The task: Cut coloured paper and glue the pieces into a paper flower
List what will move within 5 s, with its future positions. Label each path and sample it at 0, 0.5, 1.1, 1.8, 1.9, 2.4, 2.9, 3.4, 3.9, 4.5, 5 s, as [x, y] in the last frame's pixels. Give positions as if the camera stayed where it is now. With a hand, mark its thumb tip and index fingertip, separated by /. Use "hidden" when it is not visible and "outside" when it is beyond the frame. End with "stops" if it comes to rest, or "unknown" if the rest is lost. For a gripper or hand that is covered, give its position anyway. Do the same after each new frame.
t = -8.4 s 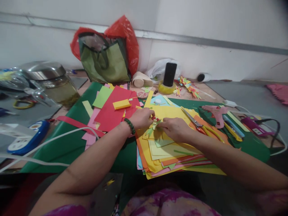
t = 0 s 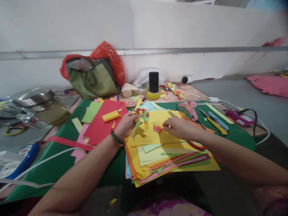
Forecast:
small red paper circle: [158, 129] [159, 128] [152, 117] [145, 117] [145, 117] [142, 116] hidden hidden hidden hidden hidden
left hand: [142, 115]/[140, 115] [143, 117]/[142, 115] [146, 121]/[146, 117] [146, 124]/[145, 120] [147, 124]/[146, 120] [145, 121]/[145, 115] [147, 121]/[146, 116] [147, 121]/[146, 117] [144, 117]/[144, 111] [145, 119]/[142, 110] [145, 119]/[141, 106]
right hand: [164, 127]/[164, 129] [161, 126]/[165, 126] [154, 116]/[155, 118] [148, 115]/[148, 116] [149, 115]/[149, 116] [147, 112]/[148, 105] [146, 119]/[144, 110] [146, 119]/[143, 110] [145, 117]/[144, 109] [144, 118]/[143, 110] [146, 115]/[146, 108]

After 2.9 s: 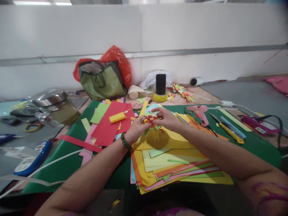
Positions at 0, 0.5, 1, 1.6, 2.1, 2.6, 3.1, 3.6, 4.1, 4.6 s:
multicoloured paper flower: [151, 122] [151, 121] [150, 117] [151, 118] [151, 116] [151, 117] [152, 113] [149, 117] stops
left hand: [154, 124]/[153, 119] [153, 125]/[153, 120] [150, 120]/[151, 114] [152, 122]/[149, 112] [152, 122]/[148, 109] [153, 122]/[149, 110] [154, 121]/[148, 106] [152, 120]/[147, 109] [155, 121]/[149, 110] [154, 122]/[149, 110]
right hand: [153, 122]/[151, 113] [152, 123]/[150, 113] [151, 120]/[151, 112] [151, 121]/[150, 113] [153, 118]/[152, 111] [153, 115]/[153, 109] [154, 117]/[153, 108] [154, 116]/[152, 109] [153, 119]/[151, 110] [153, 119]/[152, 109]

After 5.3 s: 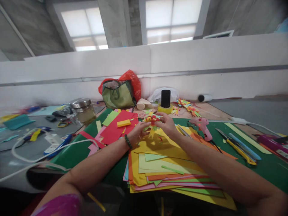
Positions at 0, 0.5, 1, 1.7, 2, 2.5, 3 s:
multicoloured paper flower: [153, 120] [151, 123] [150, 124] [148, 121] [145, 117] [156, 112] [221, 91]
left hand: [153, 124]/[152, 122] [152, 126]/[152, 125] [151, 122]/[151, 124] [149, 119]/[149, 122] [142, 114]/[147, 119] [151, 123]/[151, 120] [155, 131]/[156, 124]
right hand: [154, 123]/[155, 115] [151, 124]/[153, 117] [151, 123]/[151, 124] [152, 123]/[152, 125] [158, 116]/[157, 120] [155, 115]/[158, 109] [216, 87]/[216, 88]

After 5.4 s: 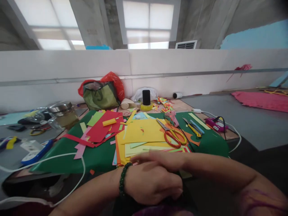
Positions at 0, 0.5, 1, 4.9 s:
red-handled scissors: [168, 133] [168, 133] [168, 133] [184, 123]
yellow-handled scissors: [173, 132] [173, 132] [172, 130] [195, 130]
large yellow paper sheet: [144, 131] [144, 131] [144, 131] [142, 144]
yellow paper strip: [131, 116] [131, 116] [131, 116] [124, 117]
left hand: [172, 194]/[166, 207] outside/[144, 215] [136, 168]/[133, 148] [124, 119]/[122, 122]
right hand: [145, 153]/[137, 164] [181, 150]/[177, 147] [169, 135]/[169, 131] [137, 130]/[134, 120]

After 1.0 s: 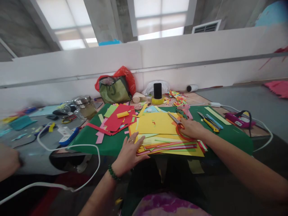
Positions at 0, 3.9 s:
red-handled scissors: [180, 125] [197, 116]
yellow-handled scissors: [184, 122] [210, 123]
large yellow paper sheet: [155, 124] [153, 136]
yellow paper strip: [143, 110] [135, 109]
left hand: [147, 155]/[144, 137] [136, 111]/[133, 114]
right hand: [181, 128]/[180, 124] [148, 122]/[144, 113]

